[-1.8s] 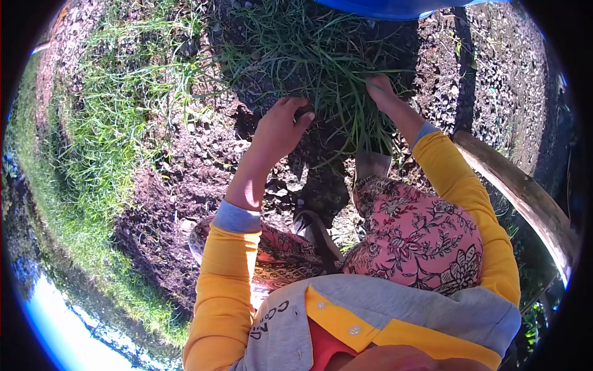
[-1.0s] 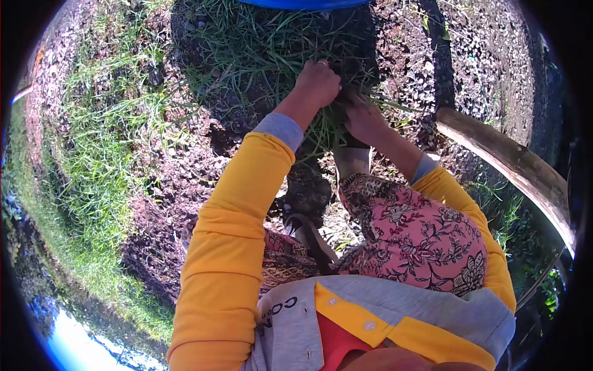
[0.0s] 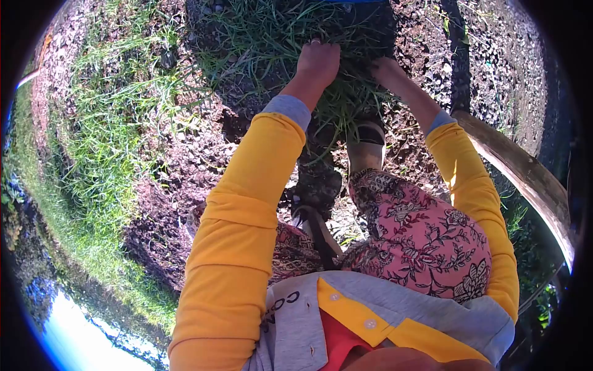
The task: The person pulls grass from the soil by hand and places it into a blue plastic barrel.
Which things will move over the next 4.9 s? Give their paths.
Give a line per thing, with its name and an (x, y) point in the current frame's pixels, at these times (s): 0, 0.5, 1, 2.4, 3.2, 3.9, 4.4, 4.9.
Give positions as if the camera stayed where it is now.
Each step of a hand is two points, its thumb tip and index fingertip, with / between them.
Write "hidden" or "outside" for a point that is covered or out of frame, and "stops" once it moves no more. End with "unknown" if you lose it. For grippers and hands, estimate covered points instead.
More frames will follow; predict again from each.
left hand: (331, 59)/(331, 52) (331, 63)/(330, 58) (332, 63)/(330, 59) (337, 62)/(326, 57) (338, 83)/(333, 78) (336, 86)/(332, 81) (341, 88)/(337, 80) (342, 91)/(340, 87)
right hand: (370, 69)/(370, 65) (378, 71)/(393, 73) (381, 77)/(386, 81) (380, 52)/(383, 61) (334, 63)/(334, 65) (338, 64)/(333, 71) (340, 64)/(332, 65) (337, 63)/(329, 66)

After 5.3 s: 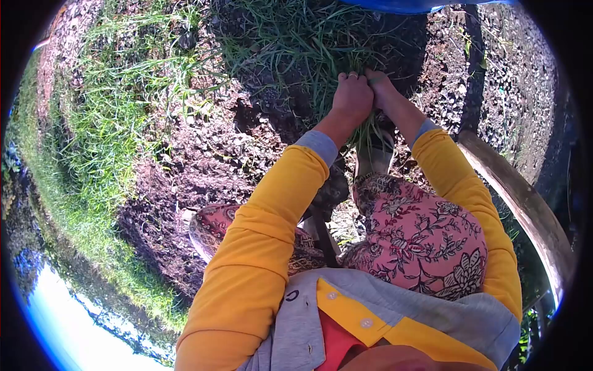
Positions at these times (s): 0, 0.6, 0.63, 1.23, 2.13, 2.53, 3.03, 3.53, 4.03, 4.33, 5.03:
large grass clump with soil-covered roots: (371, 91) (377, 94) (379, 94) (428, 86) (408, 49) (403, 53) (401, 65) (423, 85) (432, 79) (445, 80) (388, 63)
left hand: (364, 98)/(361, 93) (379, 116)/(372, 112) (381, 117)/(374, 112) (367, 101)/(361, 90) (348, 61)/(345, 59) (344, 64)/(341, 65) stops
right hand: (361, 70)/(356, 73) (375, 78)/(371, 88) (377, 78)/(375, 89) (430, 86)/(429, 89) (401, 68)/(399, 61) (392, 67)/(395, 66) (396, 73)/(400, 71) (422, 92)/(426, 82) (421, 102)/(421, 96) (443, 88)/(441, 87) (387, 71)/(386, 59)

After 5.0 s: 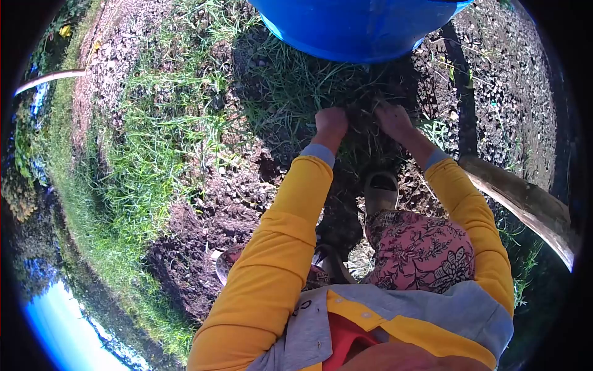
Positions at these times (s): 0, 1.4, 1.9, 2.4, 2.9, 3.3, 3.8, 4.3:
large grass clump with soil-covered roots: (378, 109) (408, 103) (399, 103) (359, 129) (381, 110) (410, 100) (415, 111) (417, 117)
small grass tuft with roots: (347, 116) (285, 144) (283, 135) (298, 146) (298, 142) (300, 138) (301, 125) (304, 119)
left hand: (340, 120)/(339, 120) (279, 151)/(276, 156) (282, 138)/(280, 141) (300, 149)/(298, 156) (299, 144)/(299, 152) (301, 143)/(301, 150) (301, 131)/(303, 141) (305, 125)/(307, 134)
right hand: (378, 117)/(377, 106) (413, 111)/(414, 107) (398, 105)/(402, 103) (355, 138)/(364, 135) (377, 111)/(374, 112) (412, 107)/(411, 104) (420, 121)/(422, 119) (425, 122)/(426, 121)

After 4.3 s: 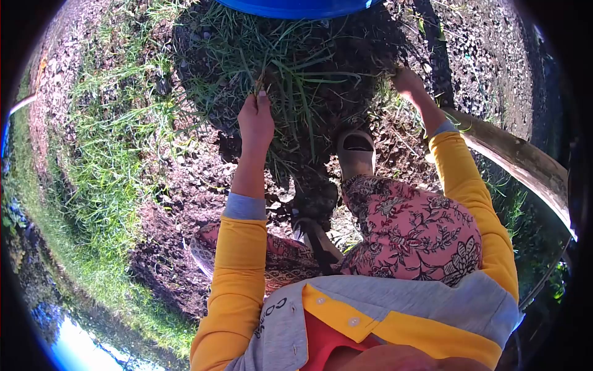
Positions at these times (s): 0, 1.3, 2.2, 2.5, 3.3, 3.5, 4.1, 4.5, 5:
large grass clump with soil-covered roots: (387, 70) (390, 70) (380, 51) (356, 52) (401, 33) (348, 65) (352, 62) (351, 70) (354, 81)
small grass tuft with roots: (259, 85) (308, 76) (313, 80) (326, 79) (336, 84) (332, 88) (325, 89) stops
left hand: (261, 91)/(264, 101) (305, 81)/(301, 88) (312, 85)/(314, 91) (324, 79)/(324, 83) (331, 86)/(325, 83) (333, 90)/(324, 87) (323, 99)/(322, 95) (322, 102)/(321, 94) (328, 97)/(326, 93)
right hand: (397, 76)/(398, 74) (392, 70)/(393, 70) (372, 54)/(379, 48) (364, 65)/(367, 57) (388, 39)/(394, 34) (360, 72)/(367, 61) (366, 68)/(369, 58) (363, 78)/(368, 69) (362, 92)/(369, 82)

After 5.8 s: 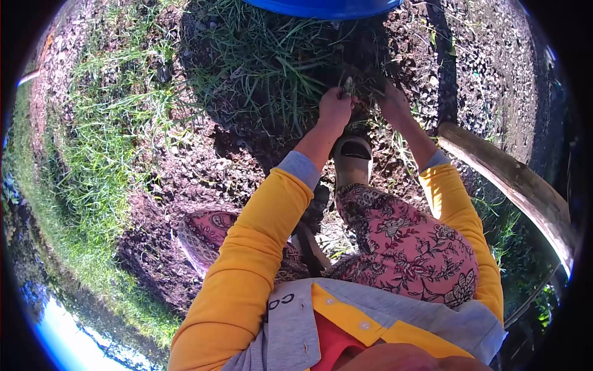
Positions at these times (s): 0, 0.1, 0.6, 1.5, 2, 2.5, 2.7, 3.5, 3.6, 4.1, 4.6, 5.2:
large grass clump with soil-covered roots: (371, 88) (377, 88) (439, 189) hidden hidden hidden hidden hidden hidden hidden hidden hidden
few thin grass blades: hidden hidden hidden hidden hidden hidden hidden (371, 90) (398, 87) (377, 106) (368, 93) (313, 96)
left hand: (350, 94)/(351, 93) (361, 99)/(356, 92) (364, 142)/(366, 123) (300, 97)/(295, 88) (295, 94)/(293, 89) (309, 95)/(299, 83) (308, 94)/(298, 84) (300, 91)/(296, 88) (298, 92)/(297, 90) (305, 97)/(299, 98) (256, 110)/(250, 115) (252, 129)/(247, 133)
right hand: (378, 91)/(382, 79) (380, 87)/(382, 85) (448, 197)/(448, 188) (354, 113)/(353, 107) (327, 103)/(327, 97) (361, 126)/(355, 114) (357, 125)/(352, 116) (375, 97)/(377, 95) (396, 89)/(395, 85) (373, 108)/(379, 109) (363, 97)/(368, 91) (306, 105)/(306, 96)

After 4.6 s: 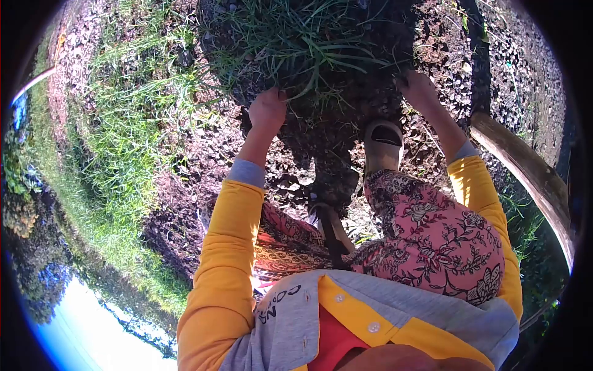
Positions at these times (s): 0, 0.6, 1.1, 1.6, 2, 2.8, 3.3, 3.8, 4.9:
few thin grass blades: (400, 76) (343, 78) (376, 64) (385, 65) (381, 67) (344, 102) (315, 86) (318, 80) (358, 107)
left hand: (283, 92)/(277, 97) (280, 111)/(275, 114) (318, 152)/(316, 149) (332, 97)/(328, 93) (327, 97)/(322, 96) (320, 125)/(320, 121) (312, 139)/(312, 136) (303, 130)/(303, 132) (317, 105)/(314, 103)
right hand: (395, 81)/(401, 74) (336, 87)/(335, 77) (362, 74)/(366, 72) (377, 74)/(382, 65) (374, 77)/(382, 71) (346, 107)/(338, 99) (308, 89)/(308, 82) (312, 85)/(311, 79) (356, 108)/(358, 101)

